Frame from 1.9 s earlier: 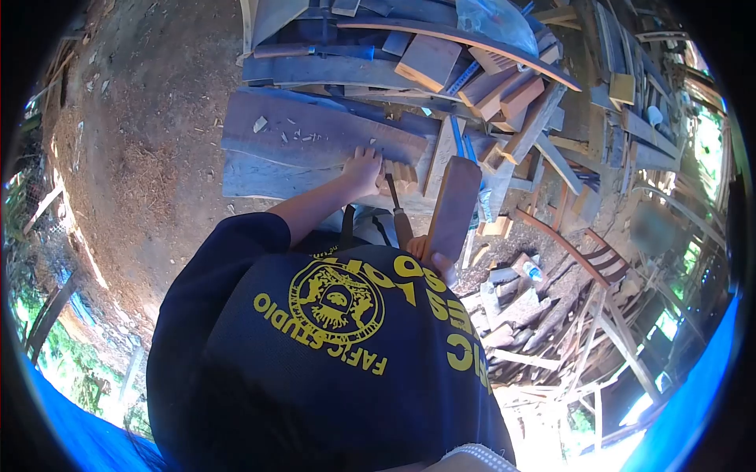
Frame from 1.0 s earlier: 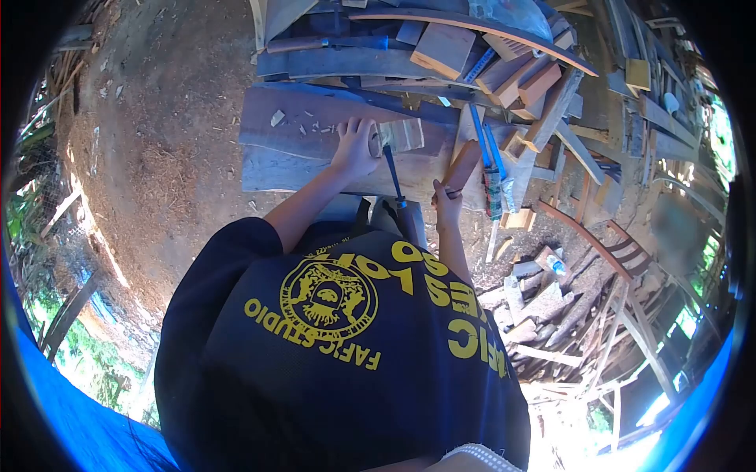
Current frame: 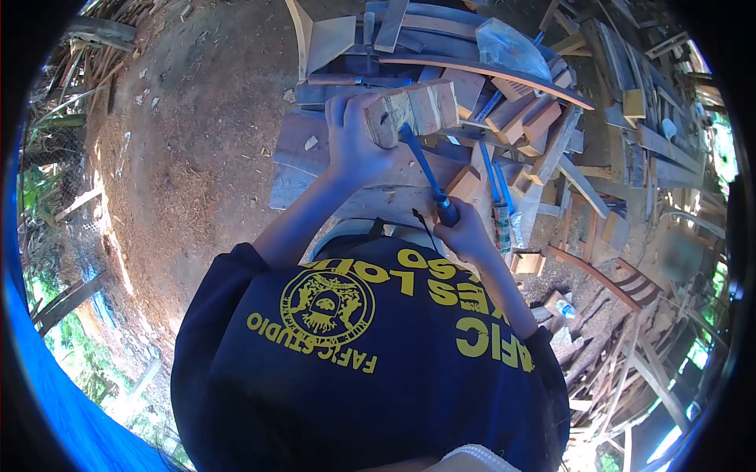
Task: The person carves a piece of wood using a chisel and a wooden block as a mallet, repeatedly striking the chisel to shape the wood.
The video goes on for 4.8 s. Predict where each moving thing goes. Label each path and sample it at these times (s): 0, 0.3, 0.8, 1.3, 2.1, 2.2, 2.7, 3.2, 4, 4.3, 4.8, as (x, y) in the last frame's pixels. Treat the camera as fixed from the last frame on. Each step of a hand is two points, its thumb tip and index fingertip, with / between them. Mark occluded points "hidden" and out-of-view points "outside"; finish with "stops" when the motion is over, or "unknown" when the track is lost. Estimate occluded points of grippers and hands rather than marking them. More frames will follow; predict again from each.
notched light wood workpiece: (412, 112) (438, 114) (409, 141) (409, 151) (398, 165) (399, 168) (403, 173) (412, 191) (402, 171) (404, 166) (399, 172)
wooden-handled chisel: (437, 191) (440, 220) (456, 211) (454, 221) (422, 214) (422, 213) (422, 209) (436, 216) (439, 205) (437, 213) (435, 217)
left hand: (391, 134)/(378, 95) (416, 143)/(393, 97) (397, 175)/(383, 143) (394, 173)/(383, 142) (382, 186)/(379, 156) (379, 184)/(381, 156) (393, 152)/(417, 152) (397, 174)/(418, 166) (388, 186)/(380, 163) (400, 190)/(380, 179) (417, 183)/(425, 190)
right hand: (437, 227)/(438, 205) (434, 249)/(429, 230) (447, 246)/(453, 233) (443, 249)/(450, 246) (419, 237)/(427, 236) (420, 236)/(429, 234) (420, 227)/(427, 227) (436, 234)/(441, 238) (437, 226)/(439, 229) (435, 232)/(436, 234) (431, 234)/(434, 238)

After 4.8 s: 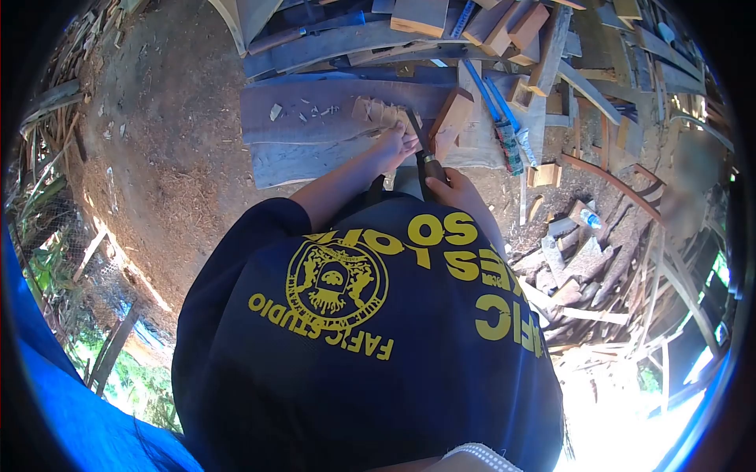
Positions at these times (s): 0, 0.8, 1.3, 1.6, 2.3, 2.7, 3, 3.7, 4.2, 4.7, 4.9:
notched light wood workpiece: (379, 113) (390, 113) (396, 126) (333, 90) (398, 117) (390, 121) stops
wooden-handled chisel: (429, 158) (429, 150) (444, 158) (444, 158) (422, 155) (446, 187) (431, 174) (457, 187) (472, 182) (457, 133) (467, 140)
reddish-brown wooden mallet block: (451, 118) (451, 118) (451, 118) (451, 118) (451, 118) (451, 118) (451, 118) (455, 125) (468, 143) (468, 155) (470, 164)
left hand: (402, 121)/(413, 125) (376, 124)/(366, 95) (383, 142)/(376, 121) (340, 113)/(318, 105) (388, 131)/(383, 100) (438, 192)/(457, 169) (428, 185)/(433, 165) (460, 207)/(459, 183) (470, 193)/(472, 175) (472, 151)/(464, 138) (481, 155)/(474, 140)
right hand: (428, 180)/(434, 181) (434, 165)/(431, 172) (450, 176)/(446, 185) (448, 175)/(444, 183) (429, 175)/(424, 174) (466, 163)/(447, 168) (462, 136)/(466, 134) (449, 149)/(470, 139) (478, 155)/(456, 160) (475, 156)/(464, 162) (474, 155)/(464, 162)

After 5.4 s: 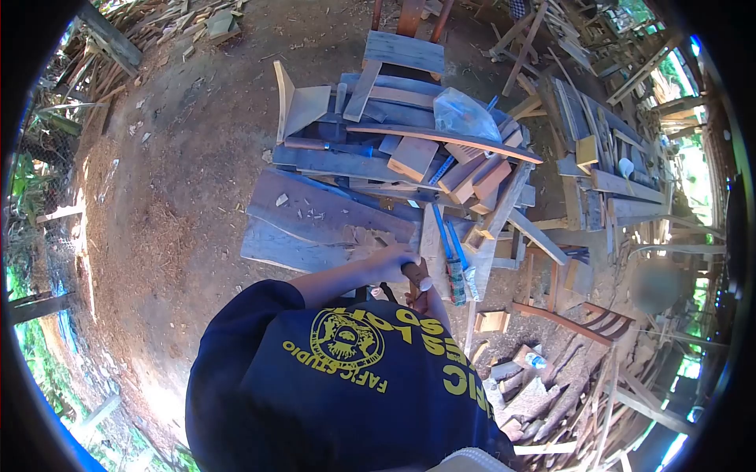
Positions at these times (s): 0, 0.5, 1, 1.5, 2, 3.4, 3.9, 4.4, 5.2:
wooden-handled chisel: (411, 270) (401, 273) (403, 284) (395, 277) (383, 267) (383, 247) (390, 243) stops
reddish-brown wooden mallet block: (421, 289) (419, 273) (416, 267) (412, 269) (411, 275) (496, 278) (439, 253) (494, 290) (395, 236)
left hand: (409, 278)/(416, 267) (401, 281)/(404, 270) (398, 290)/(408, 280) (392, 282)/(399, 271) (384, 278)/(389, 265) (388, 261)/(386, 249) (399, 252)/(392, 245) (400, 253)/(397, 244) (399, 250)/(399, 242)
right hand: (422, 271)/(413, 275) (418, 269)/(409, 273) (417, 272)/(409, 277) (411, 277)/(407, 283) (412, 276)/(407, 282) (434, 305)/(458, 280) (411, 296)/(440, 270) (444, 309)/(476, 284) (395, 282)/(433, 254)

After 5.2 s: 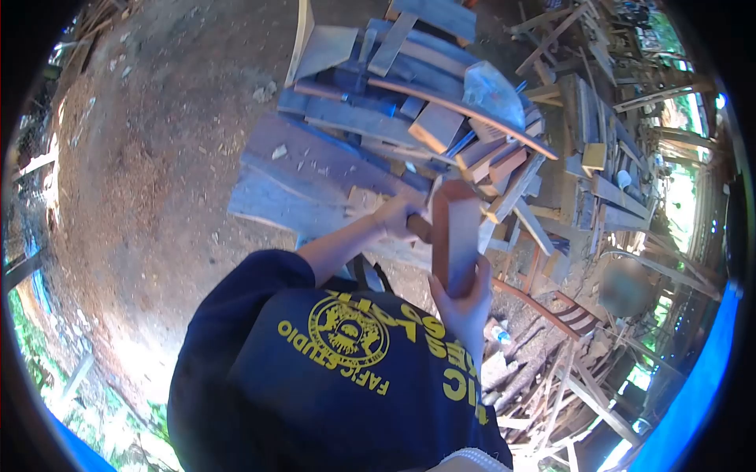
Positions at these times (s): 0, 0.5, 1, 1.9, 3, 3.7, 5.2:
wooden-handled chisel: (417, 224) (414, 219) (412, 221) (410, 246) (417, 224) (430, 183) (419, 219)
reddish-brown wooden mallet block: (455, 240) (441, 240) (440, 243) (500, 286) (476, 271) (496, 265) (514, 287)
left hand: (423, 232)/(424, 224) (427, 226)/(430, 220) (426, 231)/(426, 223) (410, 251)/(413, 241) (416, 238)/(418, 227) (432, 201)/(432, 192) (428, 232)/(424, 220)
right hand: (436, 281)/(477, 256) (423, 280)/(463, 255) (415, 275)/(455, 261) (467, 306)/(493, 284) (445, 299)/(478, 281) (468, 293)/(489, 273) (456, 299)/(470, 282)

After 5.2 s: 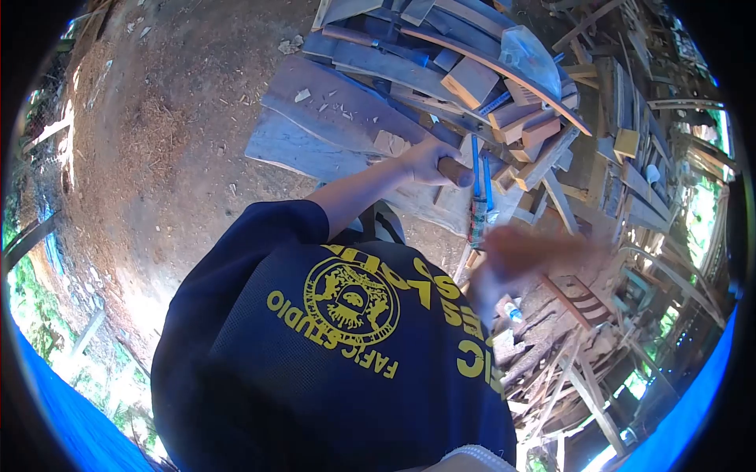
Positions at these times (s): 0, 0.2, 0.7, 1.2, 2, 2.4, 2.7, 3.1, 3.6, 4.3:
reddish-brown wooden mallet block: (546, 253) (481, 170) (482, 178) (474, 186) (490, 198) (480, 190) (547, 288) (467, 191) (467, 227) (500, 195)
right hand: (483, 257)/(500, 241) (445, 207)/(488, 195) (445, 212)/(494, 201) (441, 223)/(478, 218) (455, 232)/(502, 227) (442, 218)/(479, 216) (463, 267)/(485, 250) (432, 219)/(474, 213) (442, 253)/(468, 247) (479, 226)/(500, 211)

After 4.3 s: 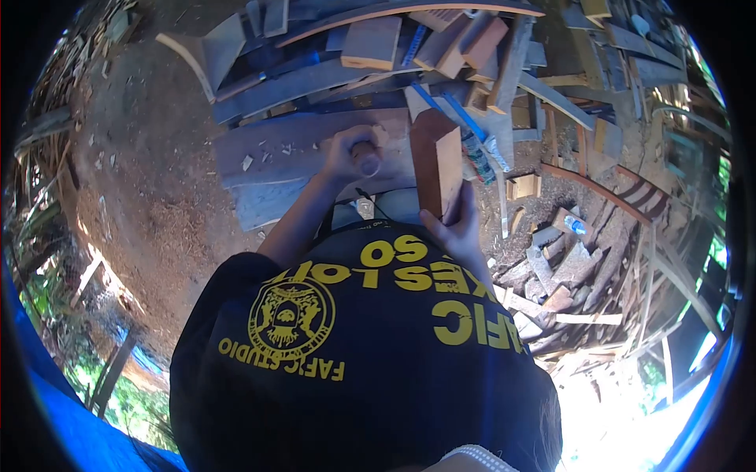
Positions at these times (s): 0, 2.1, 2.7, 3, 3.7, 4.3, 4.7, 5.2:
wooden-handled chisel: (363, 153) (369, 156) (367, 152) (372, 153) (374, 145) stops
reddish-brown wooden mallet block: (436, 165) (444, 216) (412, 165) (585, 344) (415, 158) (480, 164) (453, 156) (451, 161)
right hand: (422, 215)/(447, 181) (406, 266)/(428, 258) (390, 221)/(431, 195) (469, 253)/(466, 244) (403, 223)/(439, 197) (418, 235)/(447, 204) (412, 234)/(452, 202) (418, 235)/(453, 198)

